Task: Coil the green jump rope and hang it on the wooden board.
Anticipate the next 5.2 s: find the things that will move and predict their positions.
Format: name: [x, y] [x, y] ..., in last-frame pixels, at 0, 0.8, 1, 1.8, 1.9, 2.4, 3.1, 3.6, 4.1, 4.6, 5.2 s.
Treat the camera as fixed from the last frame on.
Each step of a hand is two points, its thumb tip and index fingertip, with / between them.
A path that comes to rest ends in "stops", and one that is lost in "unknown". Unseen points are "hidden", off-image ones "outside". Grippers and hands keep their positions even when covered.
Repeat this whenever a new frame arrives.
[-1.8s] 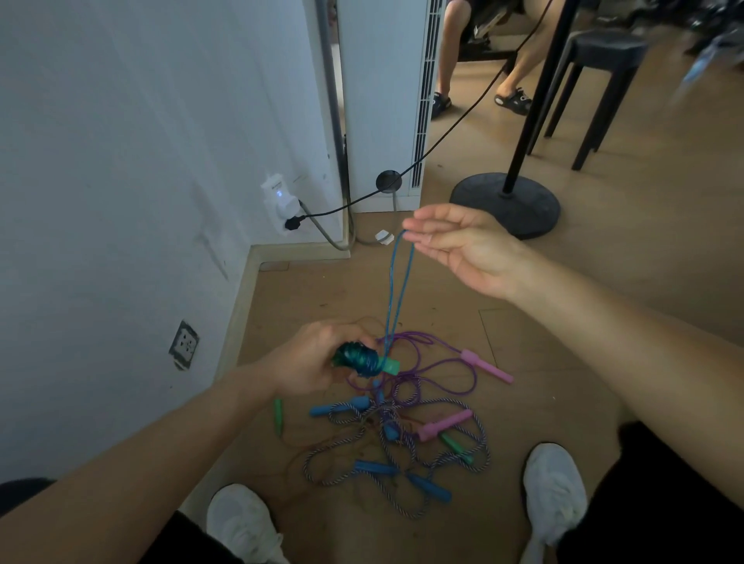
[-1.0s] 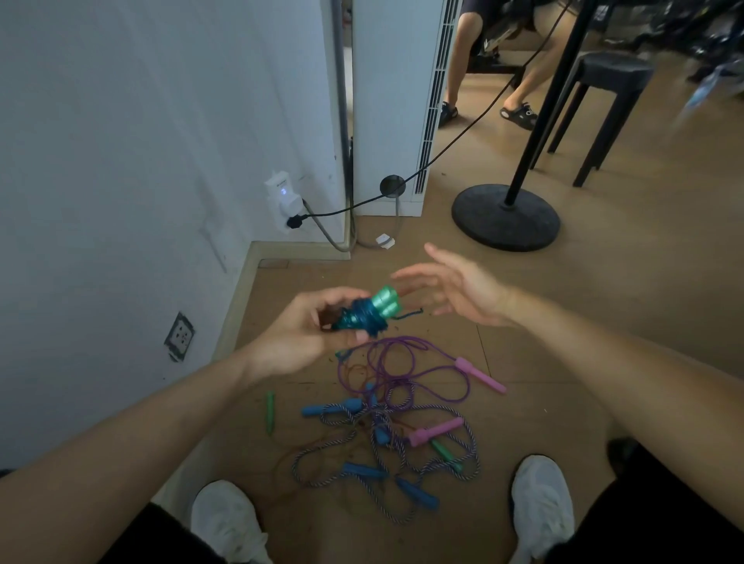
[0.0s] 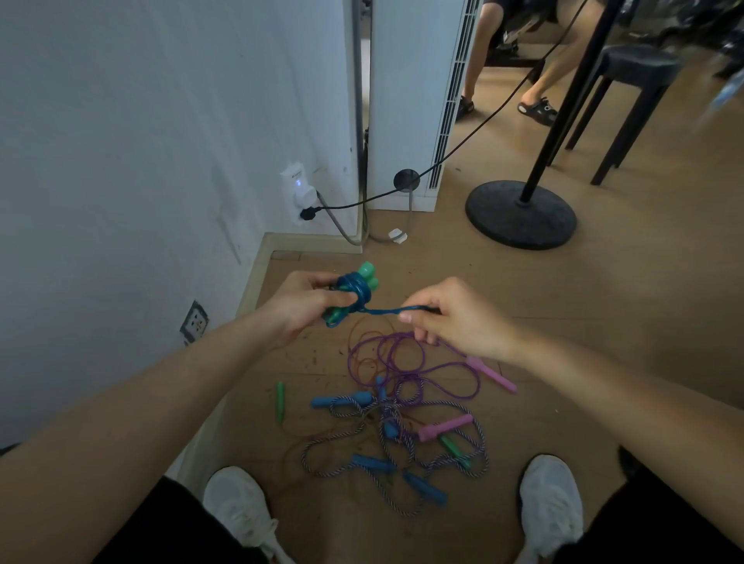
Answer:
green-handled jump rope with teal cord: [352, 293] [402, 336] [397, 322] [406, 309] [405, 309] [414, 300] [411, 299] [407, 297] [405, 291] [405, 290] [411, 290]
left hand: [353, 302]/[352, 283] [397, 326]/[398, 312] [389, 312]/[388, 301] [355, 269]/[350, 270] [360, 263]/[353, 270] [364, 271]/[354, 266] [372, 288]/[376, 264] [375, 283]/[373, 264] [365, 274]/[367, 255] [371, 281]/[378, 266] [374, 266]/[374, 264]
right hand: [402, 314]/[398, 323] [390, 295]/[401, 305] [407, 269]/[393, 297] [406, 304]/[388, 283] [406, 305]/[385, 282] [399, 279]/[389, 275] [399, 281]/[385, 269] [394, 282]/[386, 267] [392, 281]/[388, 265] [387, 288]/[384, 271] [391, 279]/[384, 272]

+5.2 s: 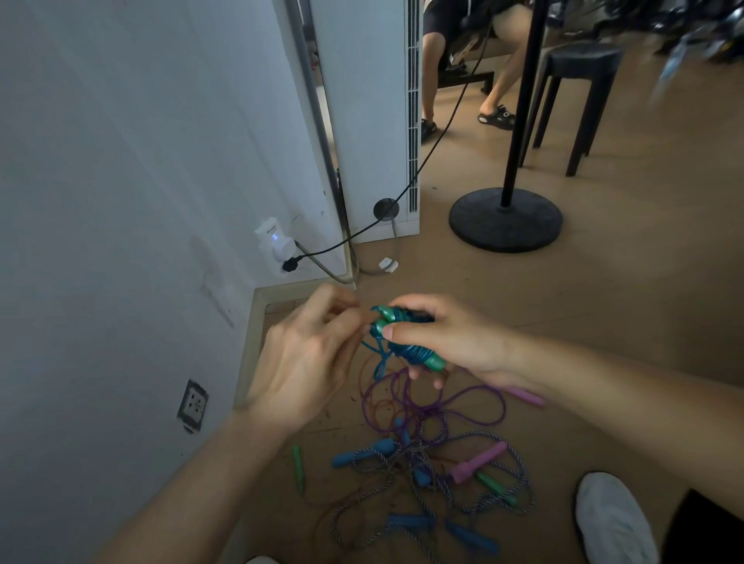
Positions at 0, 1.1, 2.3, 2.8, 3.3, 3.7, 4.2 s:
green-handled jump rope with teal cord: [407, 337] [408, 316] [357, 359] [161, 361] hidden hidden hidden
left hand: [362, 321]/[362, 318] [343, 317]/[342, 298] [316, 306]/[316, 307] [102, 237]/[115, 257] unknown
right hand: [383, 330]/[374, 323] [392, 312]/[388, 297] [336, 323]/[330, 313] [149, 285]/[162, 284] unknown

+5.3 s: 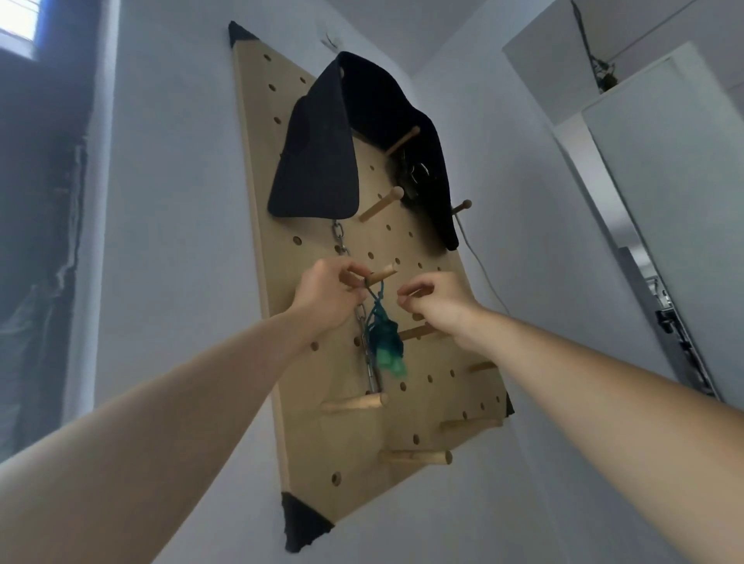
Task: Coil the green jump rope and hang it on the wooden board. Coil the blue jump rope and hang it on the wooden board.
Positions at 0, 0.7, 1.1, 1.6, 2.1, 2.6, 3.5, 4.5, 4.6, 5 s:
green-handled jump rope with teal cord: [384, 337] [409, 382] hidden hidden hidden hidden hidden hidden hidden hidden
left hand: [361, 291]/[370, 272] outside outside unknown
right hand: [399, 298]/[396, 291] outside outside unknown

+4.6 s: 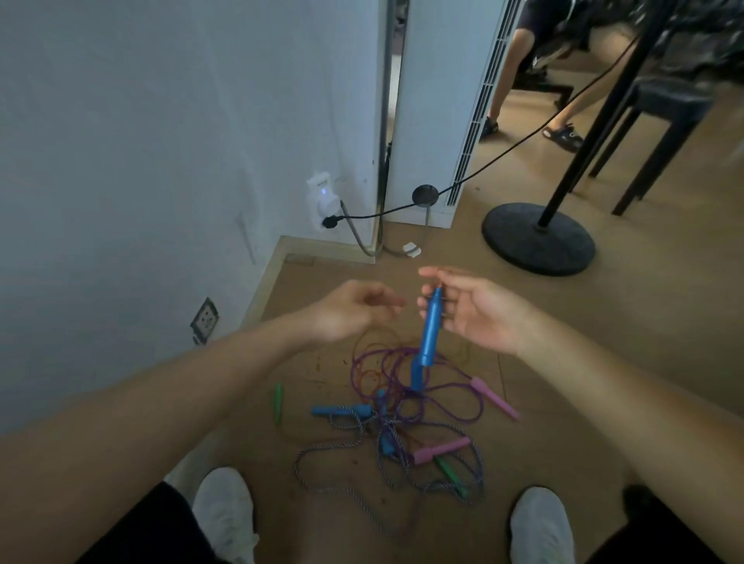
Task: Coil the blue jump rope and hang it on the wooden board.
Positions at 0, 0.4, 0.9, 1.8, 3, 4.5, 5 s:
blue-handled jump rope with multicolored cord: [430, 331] [432, 339] [433, 331] [430, 352] [433, 278] [425, 304] [446, 283]
left hand: [398, 311]/[405, 301] [415, 342]/[422, 343] [370, 284]/[375, 282] [383, 286]/[390, 292] [407, 288]/[403, 308] [383, 301]/[385, 302] [389, 337]/[394, 331]
right hand: [436, 279]/[416, 275] [444, 300]/[428, 260] [449, 322]/[434, 315] [415, 356]/[390, 336] [423, 280]/[400, 285] [425, 324]/[422, 319] [447, 291]/[450, 282]

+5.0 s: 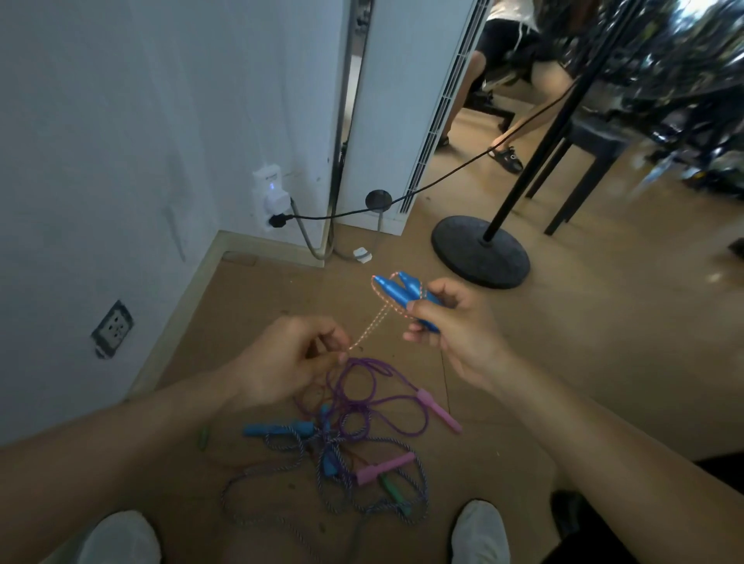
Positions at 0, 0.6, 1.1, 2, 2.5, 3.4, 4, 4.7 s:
blue-handled jump rope with multicolored cord: [407, 301] [351, 365] [344, 374] [372, 329] [349, 358] [348, 303] [289, 300] [345, 386]
left hand: [342, 359]/[347, 352] [343, 348]/[350, 338] [336, 336]/[332, 328] [352, 362]/[349, 358] [344, 338]/[349, 320] [342, 324]/[343, 289] [294, 321]/[288, 280] [332, 416]/[366, 361]
right hand: [407, 308]/[411, 300] [362, 378]/[366, 358] [361, 380]/[361, 353] [370, 337]/[375, 317] [361, 356]/[357, 341] [358, 322]/[336, 347] [348, 382]/[346, 383] [390, 328]/[396, 316]

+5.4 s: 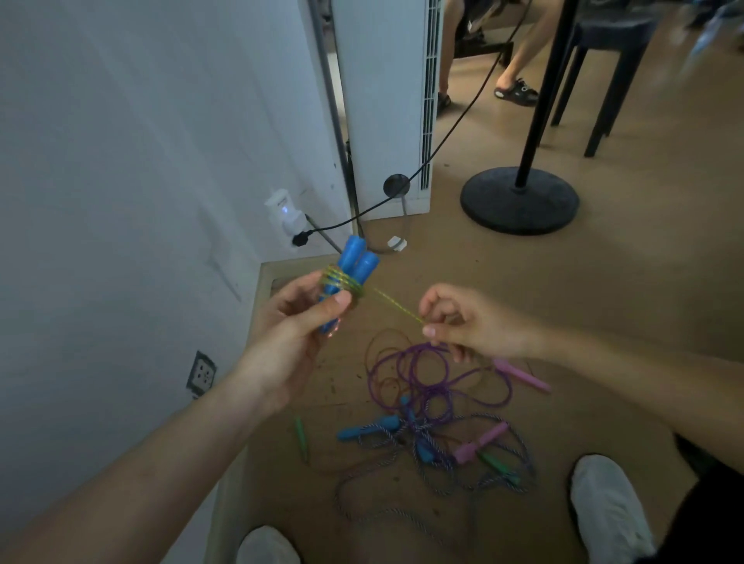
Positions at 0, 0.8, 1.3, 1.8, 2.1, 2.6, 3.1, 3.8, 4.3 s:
blue-handled jump rope with multicolored cord: [345, 281] [371, 358] [393, 359] [327, 287] [304, 277] [332, 323] [380, 387] [334, 299] [370, 357]
left hand: [352, 304]/[340, 276] [357, 377]/[379, 337] [383, 395]/[395, 333] [340, 305]/[322, 277] [319, 287]/[297, 269] [321, 338]/[337, 301] [369, 408]/[394, 371] [346, 316]/[329, 282] [367, 382]/[374, 339]
right hand: [425, 330]/[425, 319] [426, 333]/[427, 328] [443, 295]/[442, 290] [428, 341]/[430, 340] [418, 348]/[418, 337] [409, 351]/[409, 355] [444, 294]/[441, 290] [420, 346]/[410, 348] [431, 329]/[418, 328]

